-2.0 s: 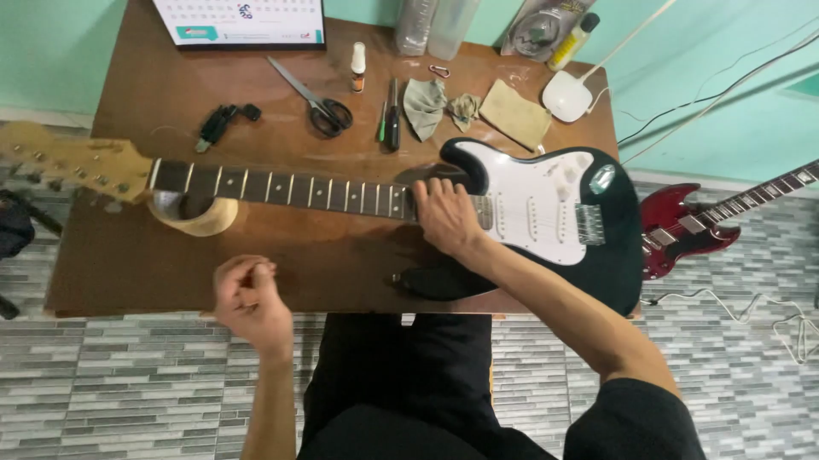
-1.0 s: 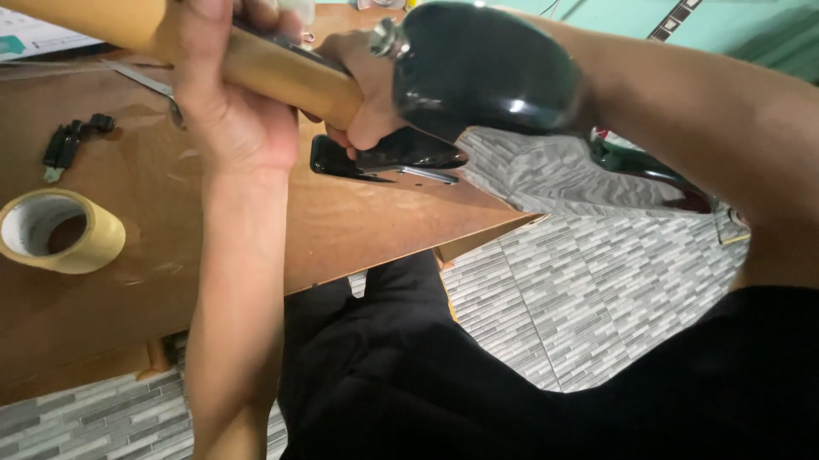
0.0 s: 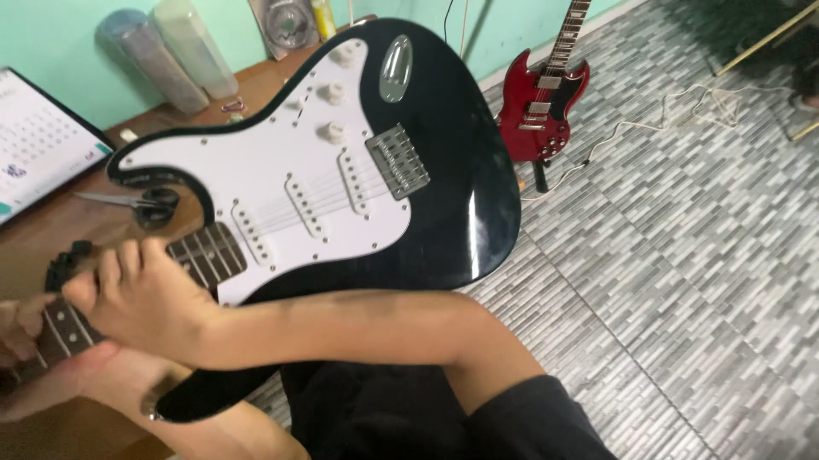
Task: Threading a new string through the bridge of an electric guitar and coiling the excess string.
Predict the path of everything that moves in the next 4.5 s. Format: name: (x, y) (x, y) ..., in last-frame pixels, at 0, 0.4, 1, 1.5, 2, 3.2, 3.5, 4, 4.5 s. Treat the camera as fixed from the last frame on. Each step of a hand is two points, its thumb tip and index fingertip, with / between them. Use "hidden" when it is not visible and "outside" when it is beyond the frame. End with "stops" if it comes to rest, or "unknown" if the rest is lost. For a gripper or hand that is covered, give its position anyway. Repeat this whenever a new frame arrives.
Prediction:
dark green electric guitar with white pickguard: (256, 236) (260, 242) (333, 179) (361, 182) (340, 175) (333, 193) (333, 201) (336, 211) (327, 211)
single thick metal guitar string: hidden hidden hidden hidden hidden (186, 222) (146, 226) (186, 233) (205, 227)
bunch of loose thin guitar strings: hidden hidden hidden hidden hidden (181, 222) (138, 225) (186, 233) (204, 232)
left hand: outside/(8, 358) outside outside/(5, 326) outside outside/(18, 273) (143, 236)/(139, 230) (25, 213)/(3, 222) (38, 234)/(4, 267) (101, 210)/(94, 203)
right hand: (104, 281)/(96, 273) (118, 290)/(111, 274) (267, 224)/(241, 200) (307, 229)/(280, 204) (285, 217)/(258, 193) (258, 221)/(244, 213) (265, 230)/(250, 225) (265, 284)/(226, 214) (439, 181)/(439, 173)

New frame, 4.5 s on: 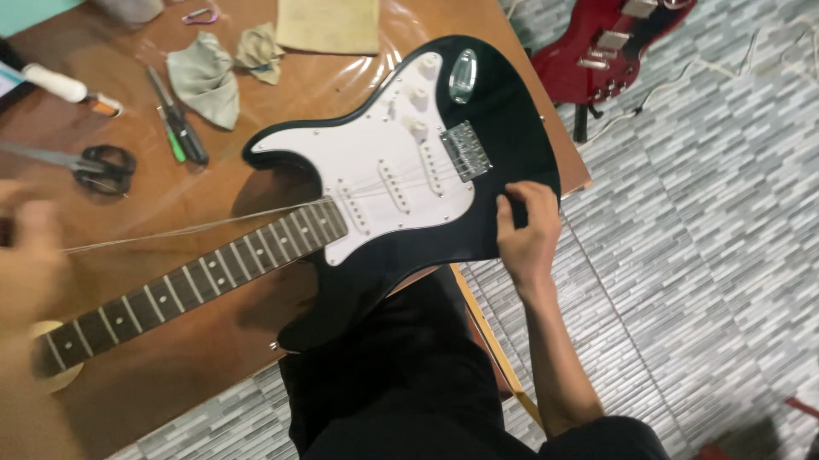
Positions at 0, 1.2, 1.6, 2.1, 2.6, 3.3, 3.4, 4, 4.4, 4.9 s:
single thick metal guitar string: (192, 229) (291, 211) (285, 212) (522, 156) (521, 154) (373, 195) (378, 193) (268, 196) (238, 199) (217, 182)
bunch of loose thin guitar strings: (192, 229) (186, 234) (186, 234) (186, 234) (186, 234) (151, 239) (168, 216) (255, 194) (227, 199) (197, 182)
left hand: (44, 200)/(31, 191) (461, 172)/(466, 175) (457, 180)/(461, 176) (433, 195)/(425, 198) (371, 211)/(365, 217) (270, 219)/(280, 224) (262, 213)/(279, 220) (220, 203)/(226, 193) (188, 210)/(195, 214) (159, 200)/(159, 194)
right hand: (504, 195)/(507, 187) (502, 167)/(498, 157) (501, 161)/(494, 160) (612, 133)/(604, 137) (676, 164)/(688, 144) (505, 170)/(504, 161) (505, 171)/(505, 164) (283, 200)/(273, 199) (258, 215)/(248, 211) (251, 204)/(237, 200)

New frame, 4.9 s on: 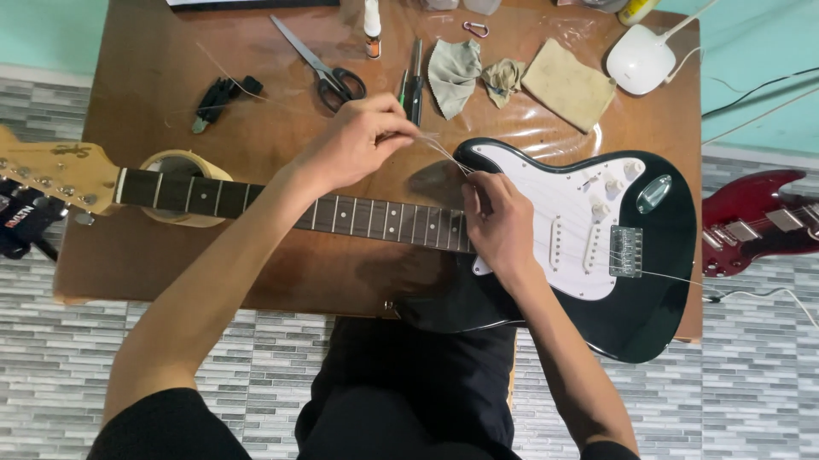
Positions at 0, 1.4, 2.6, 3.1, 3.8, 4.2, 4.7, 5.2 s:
single thick metal guitar string: (444, 153) (467, 193) (439, 288) (496, 321) (501, 309) stops
bunch of loose thin guitar strings: (433, 144) (429, 157) (360, 142) (418, 171) (418, 171) (427, 189) (354, 108) (387, 153)
left hand: (413, 142)/(417, 138) (402, 140)/(402, 142) (470, 180)/(470, 158) (561, 244)/(577, 234) (573, 251)/(561, 240) (404, 181)/(384, 179) (283, 122)/(259, 87) unknown
right hand: (470, 187)/(465, 178) (486, 210)/(479, 212) (458, 296)/(453, 294) (548, 329)/(548, 296) (617, 268)/(618, 264) (462, 218)/(470, 215) (405, 150)/(396, 137) (662, 259)/(659, 241)

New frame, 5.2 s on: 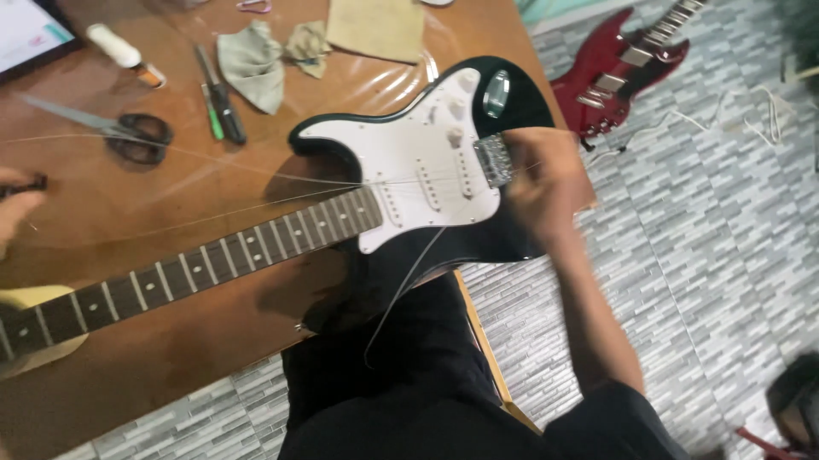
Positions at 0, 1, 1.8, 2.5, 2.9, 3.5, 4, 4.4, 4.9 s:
single thick metal guitar string: (425, 253) (541, 161) (524, 166) (588, 152) (537, 235) (377, 377) (371, 380) (332, 340) (364, 294)
right hand: (510, 159)/(500, 145) (594, 169)/(600, 157) (536, 165)/(529, 157) (608, 165)/(608, 162) (574, 280)/(570, 275) outside outside (336, 439)/(321, 421) (370, 372)/(359, 366)

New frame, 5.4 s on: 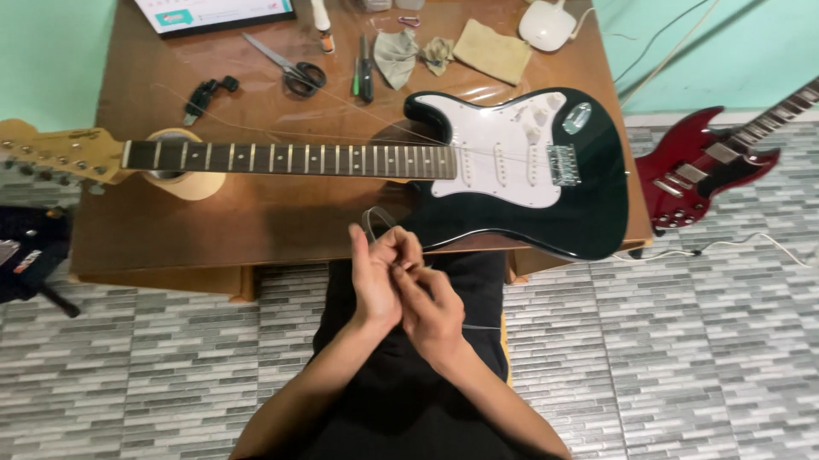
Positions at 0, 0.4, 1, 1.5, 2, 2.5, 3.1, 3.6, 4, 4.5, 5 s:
single thick metal guitar string: (390, 249) (373, 319) (372, 262) (405, 258) (397, 234) (436, 228) (389, 266) (418, 321) (402, 303) stops
left hand: (362, 222)/(401, 264) (355, 241)/(337, 285) (362, 277)/(387, 245) (384, 287)/(385, 254) (389, 256)/(394, 238) (413, 286)/(412, 275) (343, 255)/(371, 249) (372, 299)/(398, 297) (388, 305)/(385, 323) (388, 298)/(376, 323) (389, 299)/(376, 324)
right hand: (402, 280)/(394, 268) (391, 252)/(397, 218) (423, 222)/(409, 216) (443, 221)/(436, 204) (450, 224)/(442, 202) (490, 220)/(498, 198) (431, 260)/(425, 252) (512, 399)/(446, 299) (407, 306)/(414, 303) (405, 303)/(409, 303) (417, 301)/(414, 285)

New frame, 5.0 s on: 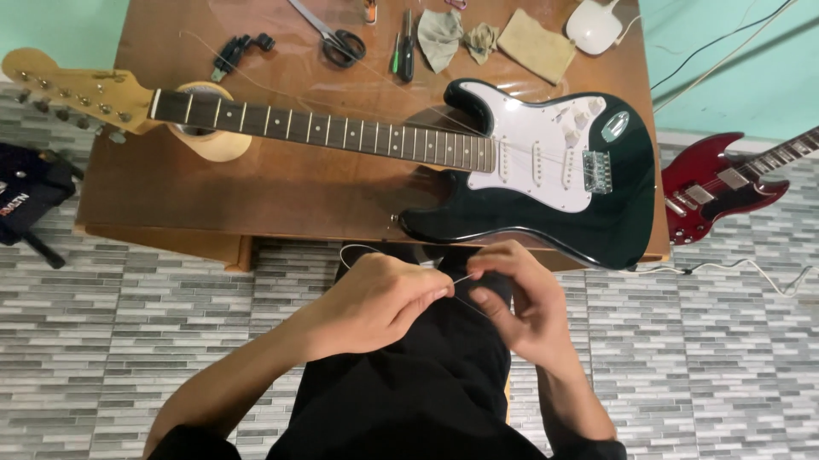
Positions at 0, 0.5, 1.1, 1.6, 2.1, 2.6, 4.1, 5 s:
left hand: (444, 281)/(426, 305) (422, 279)/(425, 292) (434, 276)/(420, 300) (438, 285)/(418, 308) (442, 288)/(425, 312) (445, 288)/(427, 311) (444, 290)/(429, 313) (453, 286)/(445, 319)
right hand: (470, 286)/(468, 270) (457, 285)/(469, 294) (461, 276)/(456, 259) (452, 291)/(462, 290) (461, 294)/(459, 275) (462, 290)/(462, 292) (479, 291)/(478, 261) (485, 283)/(489, 263)

